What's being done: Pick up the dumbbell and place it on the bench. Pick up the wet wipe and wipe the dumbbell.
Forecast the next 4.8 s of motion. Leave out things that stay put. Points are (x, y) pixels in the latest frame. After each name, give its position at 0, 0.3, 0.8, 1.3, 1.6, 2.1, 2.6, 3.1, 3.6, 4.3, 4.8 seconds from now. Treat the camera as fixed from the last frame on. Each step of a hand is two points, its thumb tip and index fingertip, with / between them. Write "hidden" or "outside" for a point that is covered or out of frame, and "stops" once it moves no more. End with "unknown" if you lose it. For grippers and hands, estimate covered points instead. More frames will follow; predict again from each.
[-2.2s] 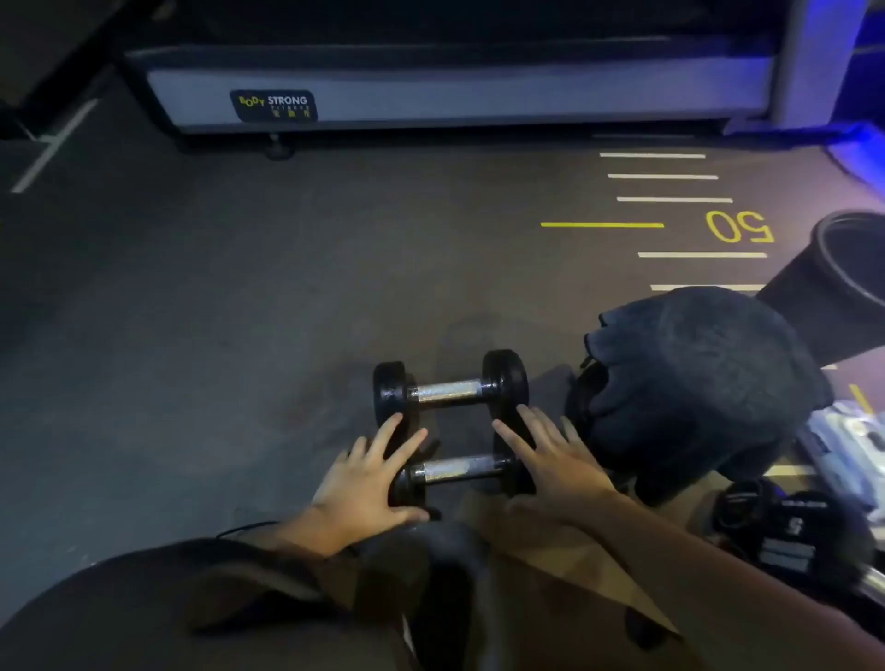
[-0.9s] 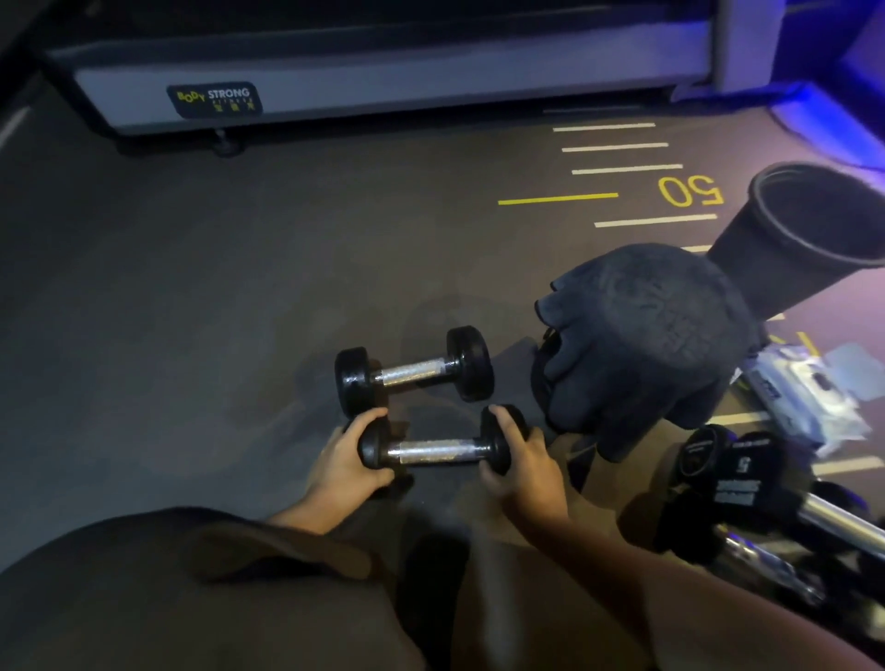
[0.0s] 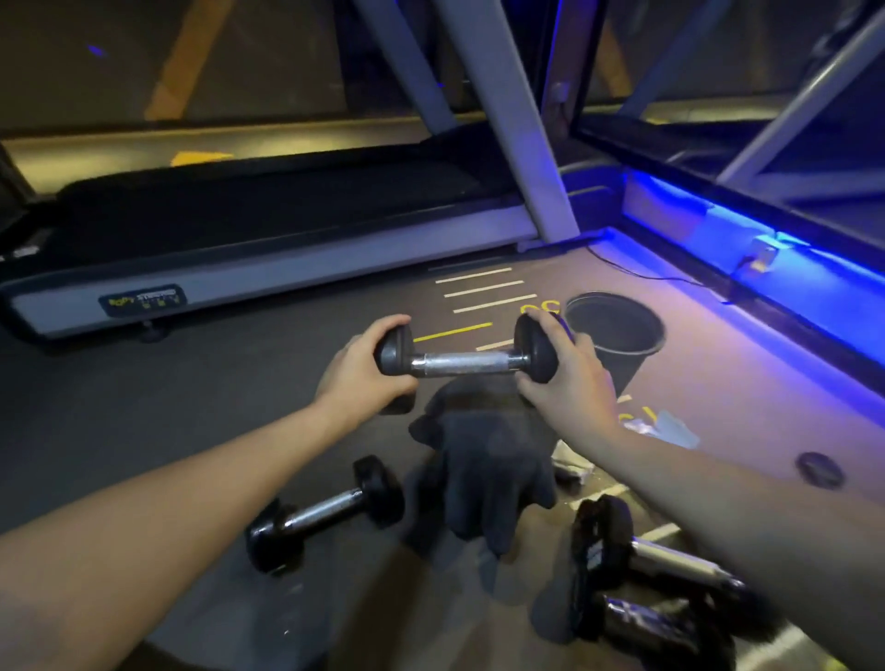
black dumbbell with chrome handle: (466, 364) (504, 361) (501, 362) (508, 366) stops
white wet wipe: hidden hidden hidden hidden hidden hidden hidden hidden (562, 436) (576, 439) (622, 378)
left hand: (410, 383)/(408, 319) (455, 375)/(453, 319) (460, 377)/(457, 320) (477, 388)/(456, 323) (495, 380)/(470, 319) (496, 385)/(473, 318) (495, 397)/(473, 326) (496, 392)/(474, 325) (490, 396)/(472, 333) (490, 387)/(474, 331) (489, 379)/(475, 319)
right hand: (518, 373)/(531, 308) (551, 379)/(569, 318) (542, 382)/(563, 325) (589, 418)/(609, 344) (619, 442)/(628, 370) (568, 457)/(573, 411) (568, 465)/(570, 440) (584, 453)/(583, 440) (554, 465)/(558, 429) (585, 448)/(582, 442) (634, 386)/(628, 373)

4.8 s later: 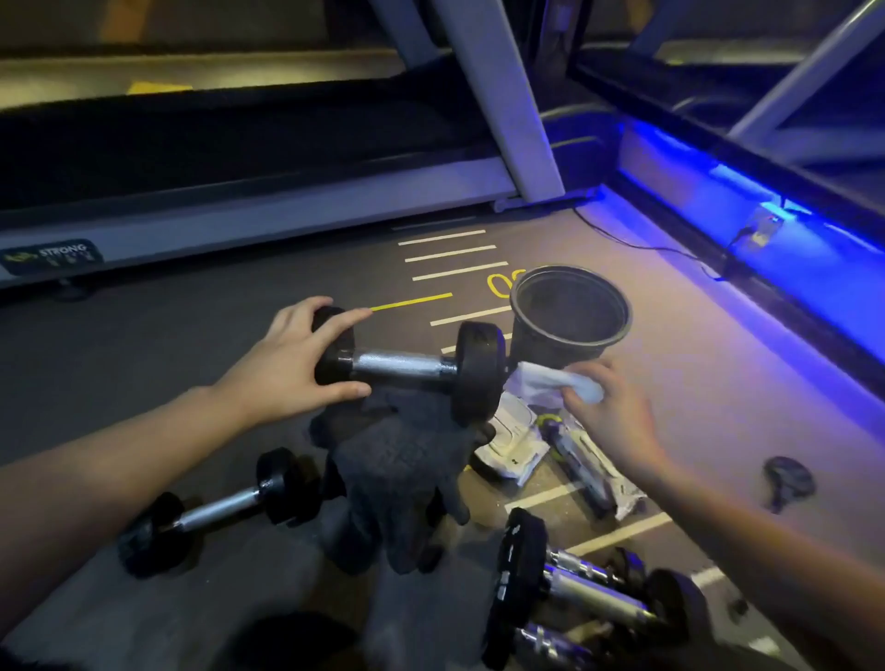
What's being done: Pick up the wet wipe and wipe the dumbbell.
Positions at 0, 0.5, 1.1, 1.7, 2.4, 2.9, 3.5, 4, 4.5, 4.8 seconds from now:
black dumbbell with chrome handle: (402, 367) (395, 369) (382, 371) (394, 371) (397, 368) (397, 370) (397, 370) (395, 371) (391, 371) (385, 371)
white wet wipe: (553, 383) (405, 317) (364, 353) (451, 317) (547, 319) (550, 339) (543, 343) (476, 290) (366, 289) (355, 312)
left hand: (366, 388)/(365, 307) (340, 410)/(338, 291) (331, 402)/(338, 301) (337, 397)/(341, 303) (335, 395)/(343, 304) (338, 394)/(344, 303) (338, 396)/(343, 304) (334, 397)/(339, 302) (329, 399)/(326, 286) (326, 398)/(313, 272)
right hand: (567, 394)/(561, 377) (429, 323)/(420, 304) (385, 357)/(374, 338) (473, 306)/(469, 297) (574, 286)/(563, 283) (589, 271)/(580, 271) (576, 279)/(571, 279) (513, 213)/(506, 218) (395, 225)/(391, 227) (376, 249)/(370, 255)

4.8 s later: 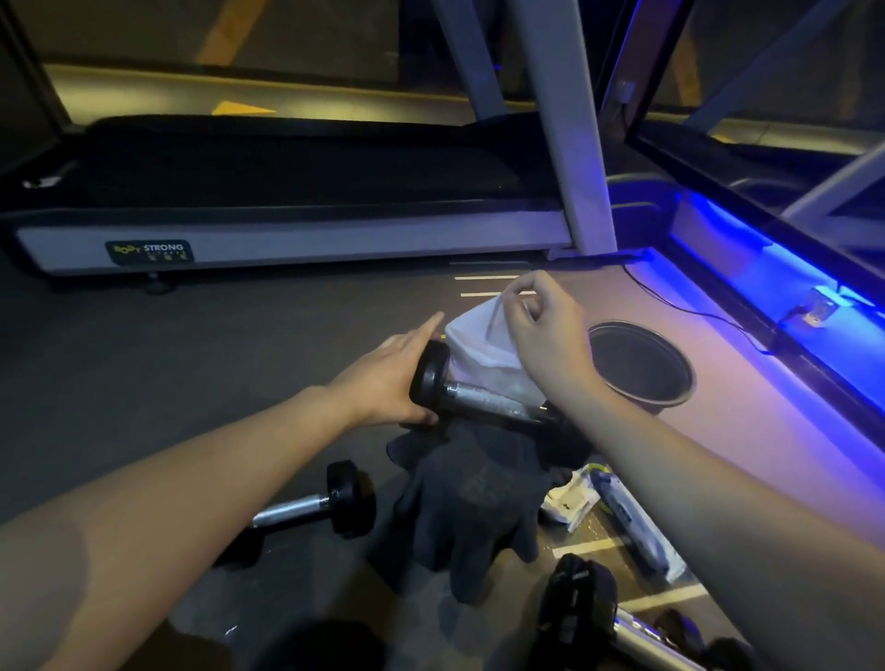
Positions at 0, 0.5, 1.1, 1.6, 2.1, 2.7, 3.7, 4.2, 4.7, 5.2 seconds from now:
white wet wipe: (487, 350) (497, 389) (477, 405) (474, 407) (465, 411) (467, 414) (452, 402) (480, 424) (452, 406) (485, 424)
left hand: (436, 422)/(439, 307) (436, 425)/(441, 313) (436, 420)/(442, 316) (438, 424)/(443, 319) (435, 422)/(442, 323) (435, 422)/(442, 324) (426, 438)/(437, 354) (424, 442)/(436, 355) (426, 437)/(437, 353) (426, 444)/(437, 356)
right hand: (514, 298)/(509, 303) (523, 336)/(513, 341) (489, 365)/(483, 357) (470, 423)/(452, 374) (436, 406)/(457, 373) (467, 412)/(450, 366) (454, 428)/(462, 399) (438, 418)/(469, 411) (448, 415)/(456, 393) (442, 430)/(455, 418)

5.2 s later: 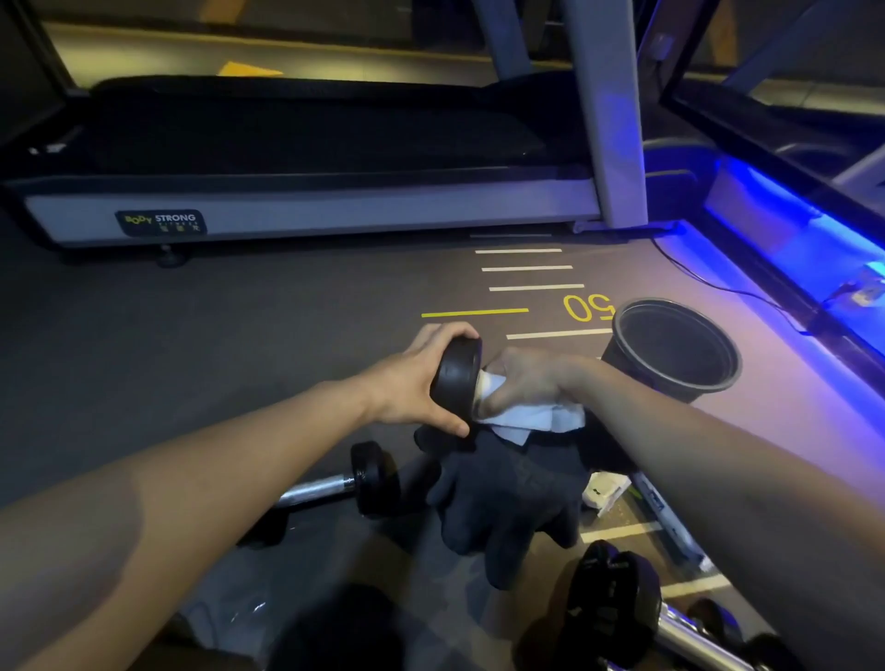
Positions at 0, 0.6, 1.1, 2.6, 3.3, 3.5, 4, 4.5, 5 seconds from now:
white wet wipe: (526, 412) (515, 412) (520, 411) (566, 413) (554, 408) (553, 408) (573, 417) (554, 404) (575, 411)
left hand: (464, 434)/(475, 338) (466, 438)/(477, 342) (467, 429)/(477, 336) (469, 425)/(480, 334) (471, 435)/(483, 338) (470, 432)/(479, 337) (472, 430)/(481, 335) (475, 417)/(480, 326) (474, 416)/(480, 328)
right hand: (479, 418)/(492, 404) (486, 414)/(493, 386) (493, 414)/(494, 377) (563, 434)/(548, 384) (581, 411)/(565, 383) (570, 423)/(572, 400) (571, 442)/(556, 415) (568, 412)/(562, 395) (573, 435)/(564, 415)

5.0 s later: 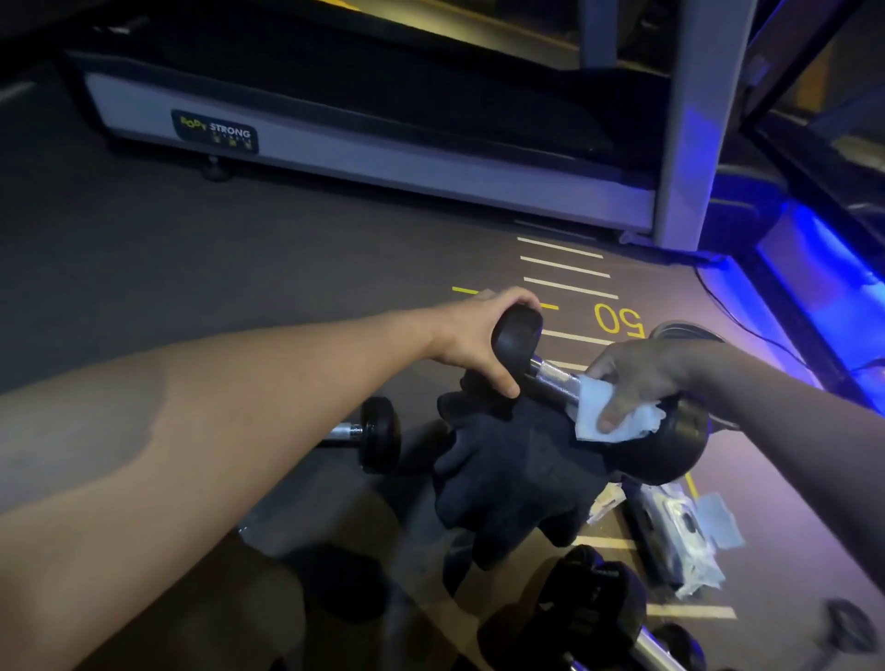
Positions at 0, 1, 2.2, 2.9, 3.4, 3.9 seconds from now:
black dumbbell with chrome handle: (584, 392) (581, 395) (571, 395) (564, 393) (545, 395) (366, 396)
white wet wipe: (613, 414) (595, 415) (726, 389) (665, 415) (650, 417) (460, 396)
left hand: (514, 394)/(537, 309) (512, 403)/(540, 314) (531, 401)/(541, 320) (538, 378)/(536, 291) (497, 385)/(511, 323) (286, 412)/(291, 330)
right hand: (606, 436)/(598, 415) (580, 424)/(593, 393) (738, 359)/(751, 347) (631, 435)/(689, 376) (620, 438)/(657, 384) (431, 428)/(457, 357)

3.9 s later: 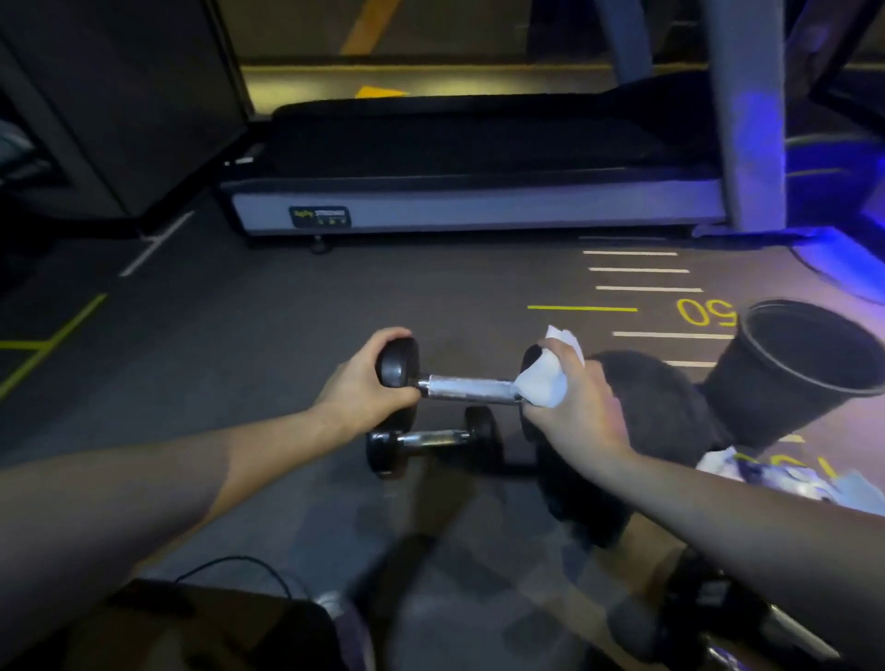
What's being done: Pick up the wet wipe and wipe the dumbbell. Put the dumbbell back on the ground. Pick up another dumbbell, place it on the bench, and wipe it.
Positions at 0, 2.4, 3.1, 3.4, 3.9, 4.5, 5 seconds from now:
black dumbbell with chrome handle: (470, 389) (433, 508) stops
black dumbbell with chrome handle: (434, 441) (425, 429) (482, 296) (628, 311) (657, 353) (657, 352) (674, 324)
white wet wipe: (548, 372) (467, 404) (548, 286) (722, 306) (740, 354) (743, 357) (761, 355)
left hand: (417, 397)/(412, 338) (395, 448)/(381, 409) (434, 300)/(431, 251) (568, 308)/(570, 245) (603, 349)/(605, 295) (601, 366)/(587, 293) (620, 316)/(612, 231)
right hand: (528, 401)/(540, 342) (469, 387)/(470, 396) (531, 309)/(550, 257) (692, 334)/(727, 269) (717, 371)/(746, 319) (719, 376)/(747, 324) (727, 366)/(773, 316)

